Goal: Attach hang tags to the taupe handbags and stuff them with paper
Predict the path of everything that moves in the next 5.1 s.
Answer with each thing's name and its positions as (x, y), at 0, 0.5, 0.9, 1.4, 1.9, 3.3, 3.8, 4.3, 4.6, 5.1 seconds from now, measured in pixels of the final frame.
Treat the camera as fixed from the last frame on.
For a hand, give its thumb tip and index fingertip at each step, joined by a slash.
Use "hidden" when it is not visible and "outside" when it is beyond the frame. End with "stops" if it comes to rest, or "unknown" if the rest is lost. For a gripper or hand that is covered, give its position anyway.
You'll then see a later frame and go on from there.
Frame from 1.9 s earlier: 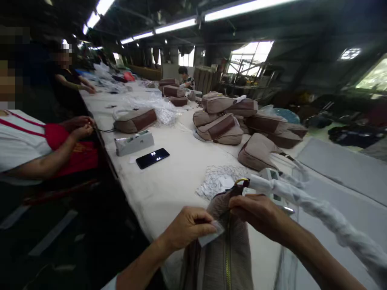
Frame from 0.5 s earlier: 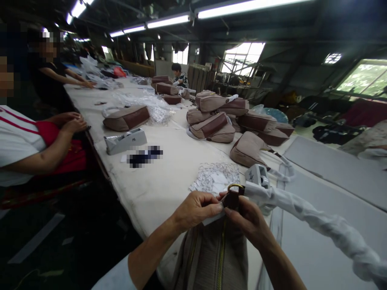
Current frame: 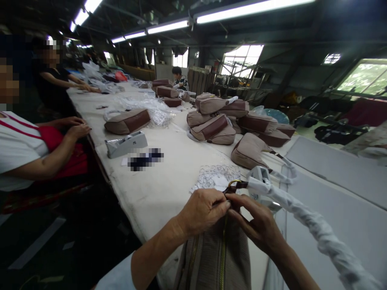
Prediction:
taupe handbag with wrapped strap: (216, 256) (218, 253) (221, 249) (219, 245) (221, 243) (223, 245) (224, 243) (214, 241) (208, 247) (207, 244)
small white paper piece: (216, 212) (216, 203) (214, 206) (210, 203) (211, 204) (222, 207) (222, 210) (228, 209) (224, 207) (227, 211)
left hand: (229, 204)/(225, 214) (217, 204)/(218, 209) (218, 207)/(221, 208) (212, 204)/(216, 206) (211, 205)/(214, 208) (223, 206)/(223, 215) (223, 209)/(224, 218) (222, 213)/(226, 216) (219, 215)/(224, 215) (224, 216)/(228, 216)
right hand: (232, 211)/(227, 197) (229, 203)/(225, 195) (223, 204)/(223, 206) (220, 200)/(221, 206) (227, 208)/(218, 200) unknown

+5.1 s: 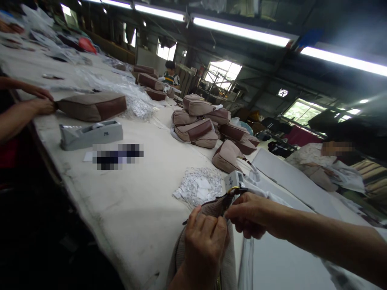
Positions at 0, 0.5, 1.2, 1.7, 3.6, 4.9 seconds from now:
taupe handbag with wrapped strap: (207, 254) (220, 261) (218, 274) (223, 266) hidden (250, 259)
small white paper piece: (226, 217) (227, 221) (211, 233) (208, 241) hidden hidden
left hand: (223, 223)/(226, 222) (221, 224)/(226, 227) (218, 230)/(210, 234) (213, 231)/(215, 245) unknown
right hand: (225, 215)/(233, 222) (233, 226)/(234, 227) (220, 229)/(223, 227) (220, 234)/(211, 227) (208, 187)/(209, 186) (244, 268)/(234, 253)

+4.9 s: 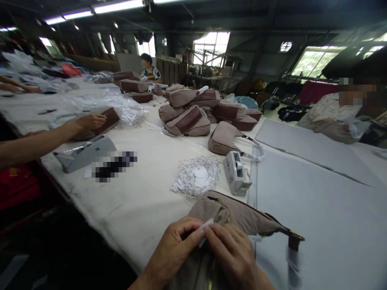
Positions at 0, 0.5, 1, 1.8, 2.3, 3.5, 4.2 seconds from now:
taupe handbag with wrapped strap: (221, 238) (216, 247) (211, 245) (202, 244) (200, 242) (196, 241) (196, 245)
small white paper piece: (205, 230) (205, 212) (200, 207) (206, 202) (204, 200) (197, 205) (202, 208)
left hand: (206, 230)/(210, 232) (207, 217)/(205, 203) (201, 213)/(203, 204) (214, 204)/(210, 203) (210, 199)/(207, 200) (198, 206)/(203, 207) (203, 202)/(201, 205)
right hand: (214, 247)/(204, 234) (226, 205)/(225, 209) (221, 208)/(218, 209) (216, 210)/(213, 194) (211, 204)/(208, 193) (206, 206)/(203, 207) (206, 214)/(203, 216)

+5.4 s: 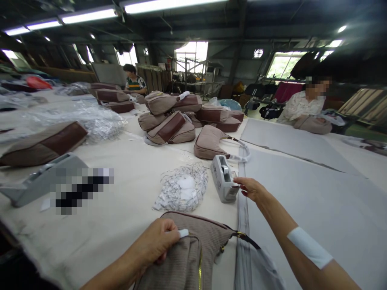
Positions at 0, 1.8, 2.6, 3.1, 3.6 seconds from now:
taupe handbag with wrapped strap: (184, 254) (175, 277) outside outside outside
small white paper piece: (183, 234) (181, 235) (178, 237) (170, 243) (161, 251)
left hand: (184, 230)/(175, 238) (175, 238)/(175, 247) (177, 236)/(170, 244) (178, 238)/(177, 245) (174, 237)/(166, 254)

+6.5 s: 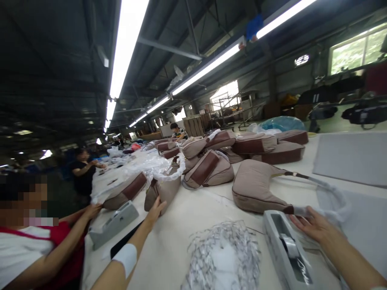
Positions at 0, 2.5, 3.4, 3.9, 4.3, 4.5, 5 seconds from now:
taupe handbag with wrapped strap: (162, 193) (153, 194) stops
taupe handbag with wrapped strap: (255, 187) outside outside outside outside outside outside
left hand: (168, 197)/(162, 195) outside outside outside outside outside outside
right hand: (307, 208)/(312, 208) (212, 254)/(215, 256) outside outside outside outside outside

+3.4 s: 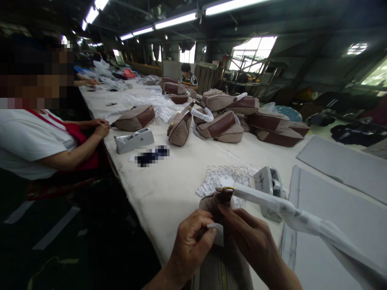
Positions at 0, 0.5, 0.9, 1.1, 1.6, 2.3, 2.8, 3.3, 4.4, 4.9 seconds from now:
taupe handbag with wrapped strap: (221, 254) (217, 254) (218, 255) (217, 255) (218, 255) (217, 254) (217, 254) (218, 256) (211, 249) (210, 245)
small white paper piece: (216, 234) (196, 234) (200, 235) (200, 234) (202, 235) (200, 236) (199, 236) (199, 236) (205, 212) (199, 208)
left hand: (214, 228)/(217, 231) (197, 233)/(197, 238) (202, 233)/(202, 237) (203, 232)/(202, 236) (206, 231)/(205, 234) (205, 231)/(202, 235) (204, 230)/(199, 234) (205, 233)/(200, 236) (215, 214)/(211, 203) (205, 207)/(206, 203)
right hand: (230, 223)/(218, 210) (226, 217)/(214, 209) (224, 216)/(215, 212) (226, 217)/(216, 212) (228, 216)/(219, 213) (226, 217)/(218, 211) (227, 215)/(219, 212) (226, 216)/(219, 213) (218, 208)/(211, 203) (212, 203)/(210, 209)

